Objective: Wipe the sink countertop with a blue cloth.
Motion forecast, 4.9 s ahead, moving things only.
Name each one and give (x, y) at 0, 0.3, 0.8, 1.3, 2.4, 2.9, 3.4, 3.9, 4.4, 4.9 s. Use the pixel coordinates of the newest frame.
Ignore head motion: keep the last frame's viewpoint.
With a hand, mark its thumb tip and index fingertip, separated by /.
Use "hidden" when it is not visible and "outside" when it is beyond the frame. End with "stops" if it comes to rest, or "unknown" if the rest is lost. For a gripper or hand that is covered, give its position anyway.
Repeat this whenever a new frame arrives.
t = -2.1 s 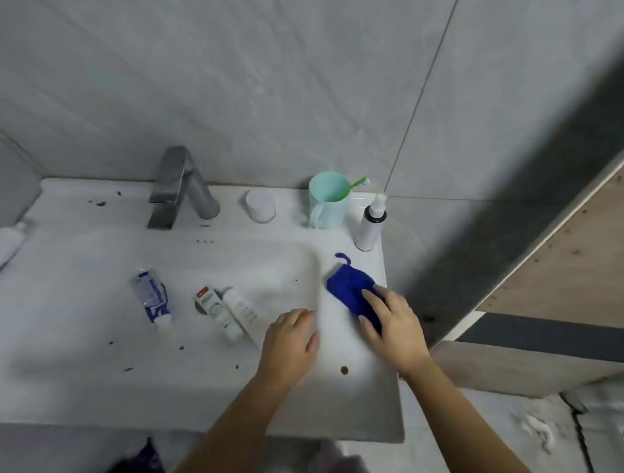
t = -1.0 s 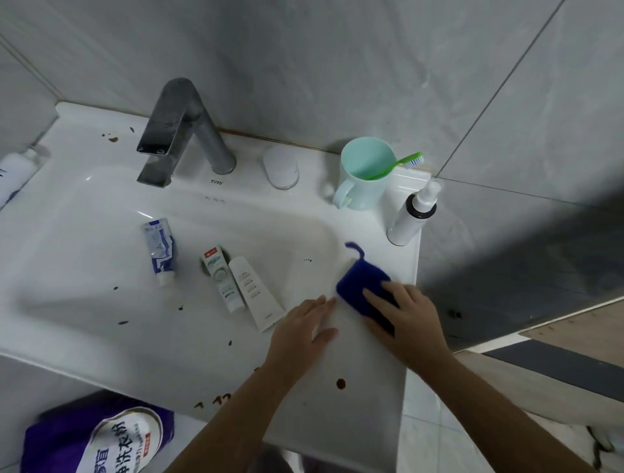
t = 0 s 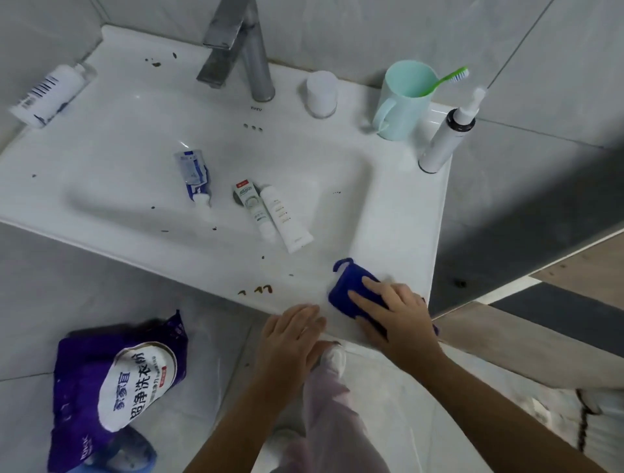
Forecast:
blue cleaning cloth: (355, 291) (361, 239) (360, 300) (368, 319) (369, 261) (366, 253) (365, 265) (352, 293) (330, 276) (248, 258)
left hand: (331, 338)/(323, 315) (325, 333)/(321, 318) (321, 326)/(319, 315) (319, 324)/(318, 314) (318, 324)/(320, 315) (320, 326)/(320, 314) (238, 351)/(236, 326) (241, 304)/(237, 277) (226, 300)/(236, 274) (179, 279)/(191, 256)
right hand: (361, 312)/(354, 290) (360, 255)/(361, 236) (368, 321)/(363, 294) (373, 347)/(367, 319) (369, 283)/(375, 258) (371, 271)/(369, 246) (363, 284)/(372, 258) (340, 313)/(355, 294) (311, 285)/(329, 277) (237, 266)/(254, 258)

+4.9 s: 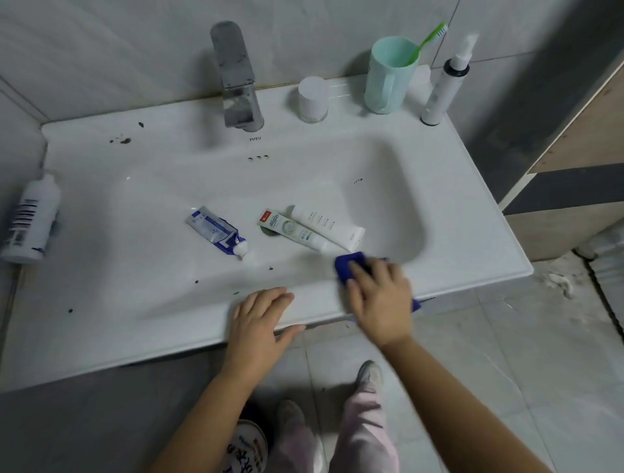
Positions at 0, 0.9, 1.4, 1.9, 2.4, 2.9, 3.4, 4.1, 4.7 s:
blue cleaning cloth: (352, 266) (407, 267) (446, 255) (424, 246) (372, 271) (340, 286) (284, 300) (240, 297) (108, 330)
left hand: (302, 321)/(290, 298) (290, 325)/(280, 302) (291, 325)/(280, 300) (293, 323)/(279, 300) (294, 321)/(279, 298) (256, 344)/(242, 314) (194, 370)/(184, 345) (143, 385)/(140, 361) (61, 416)/(55, 397)
right hand: (352, 278)/(352, 265) (401, 283)/(406, 268) (447, 265)/(452, 253) (424, 261)/(427, 246) (380, 288)/(376, 267) (344, 302)/(343, 280) (288, 318)/(290, 294) (238, 316)/(250, 294) (119, 349)/(112, 325)

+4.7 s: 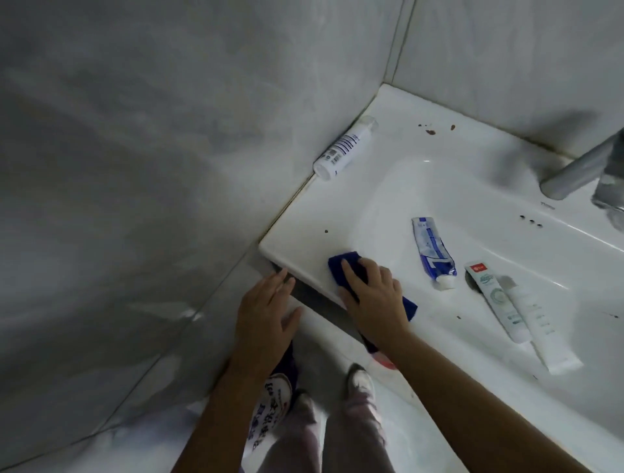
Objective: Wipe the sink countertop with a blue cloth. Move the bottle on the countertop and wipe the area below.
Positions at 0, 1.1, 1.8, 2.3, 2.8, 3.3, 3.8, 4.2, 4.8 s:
blue cleaning cloth: (344, 268) (313, 206) (315, 227) (300, 270) (416, 302) (428, 323) (488, 294) (469, 199) (453, 185)
white bottle with blue print and clear cap: (344, 149) (344, 149) (344, 149) (344, 149) (344, 149) (344, 149) (344, 149) (344, 149) (361, 145)
left hand: (299, 306)/(291, 284) (310, 274)/(295, 262) (288, 297)/(272, 289) (288, 312)/(270, 301) (337, 315)/(322, 298) (388, 326)/(379, 306) (371, 261)/(350, 244) (364, 183)/(344, 175) (354, 182)/(352, 152)
right hand: (343, 289)/(347, 266) (311, 218)/(313, 202) (319, 238)/(314, 222) (304, 283)/(299, 263) (412, 313)/(419, 297) (421, 340)/(430, 320) (480, 311)/(489, 284) (459, 202)/(464, 179) (442, 185)/(452, 170)

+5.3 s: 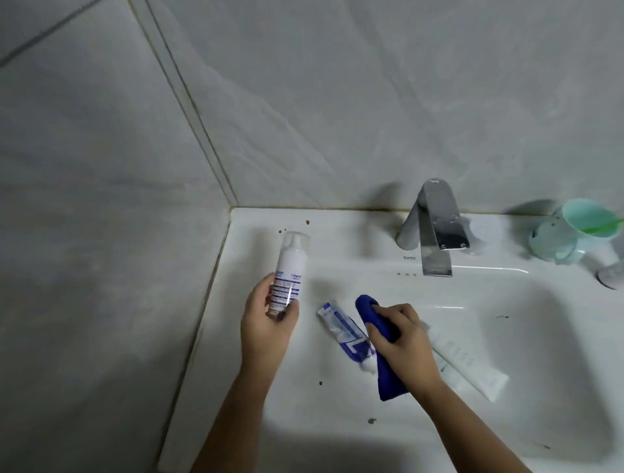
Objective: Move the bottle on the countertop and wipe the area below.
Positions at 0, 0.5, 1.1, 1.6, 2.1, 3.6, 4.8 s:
blue cleaning cloth: (378, 321) outside outside outside (602, 359) (206, 329) (237, 269)
white bottle with blue print and clear cap: (290, 273) (596, 312) outside outside outside hidden hidden
left hand: (295, 304)/(281, 274) (580, 353)/(574, 300) outside outside (459, 361)/(443, 336) (207, 466)/(197, 454) (235, 361)/(223, 349)
right hand: (369, 327)/(372, 307) outside outside outside (583, 362)/(588, 336) (209, 343)/(205, 327) (236, 279)/(233, 267)

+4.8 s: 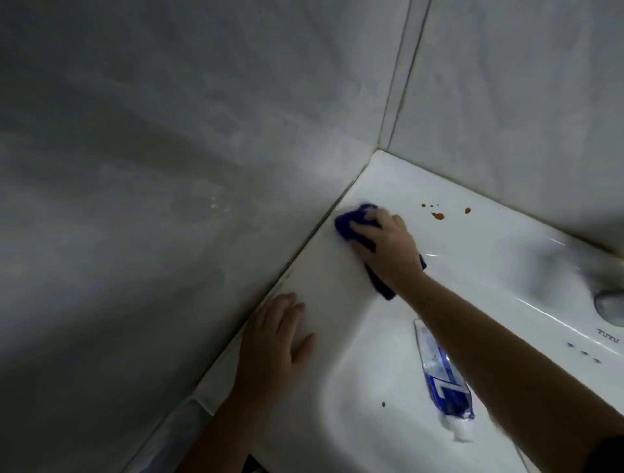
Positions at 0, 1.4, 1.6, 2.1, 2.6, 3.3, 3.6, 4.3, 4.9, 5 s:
blue cleaning cloth: (355, 225) (544, 237) (411, 190) (410, 194) (431, 199) (559, 276) (545, 273) (556, 264) (526, 266) (561, 269)
left hand: (310, 330)/(301, 306) (381, 262)/(368, 241) stops
right hand: (350, 237)/(351, 221) (533, 240)/(553, 231) (412, 195)/(418, 185) (406, 201)/(409, 190) (427, 208)/(433, 199) (545, 284)/(558, 281) (542, 284)/(554, 273) (539, 267)/(556, 259) (517, 276)/(531, 266) (547, 276)/(561, 267)

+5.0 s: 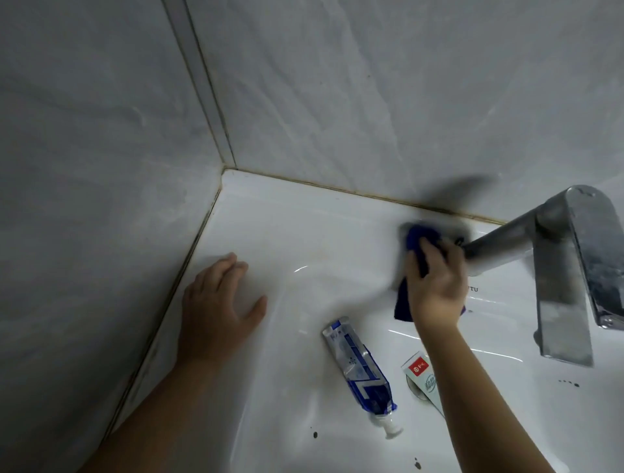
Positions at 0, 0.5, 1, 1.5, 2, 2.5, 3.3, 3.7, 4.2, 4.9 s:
blue cleaning cloth: (421, 242) (326, 197) (267, 193) (225, 182) (225, 209) (214, 231) (183, 356) outside outside outside
left hand: (261, 296)/(244, 270) (261, 296)/(244, 271) (258, 299)/(241, 273) (232, 322)/(216, 296) (231, 323)/(214, 296) (193, 406)/(180, 375) outside outside outside outside
right hand: (413, 252)/(422, 240) (320, 210)/(327, 194) (267, 206)/(269, 187) (230, 192)/(232, 177) (227, 217)/(225, 199) (214, 242)/(216, 221) (185, 376)/(181, 349) outside outside outside

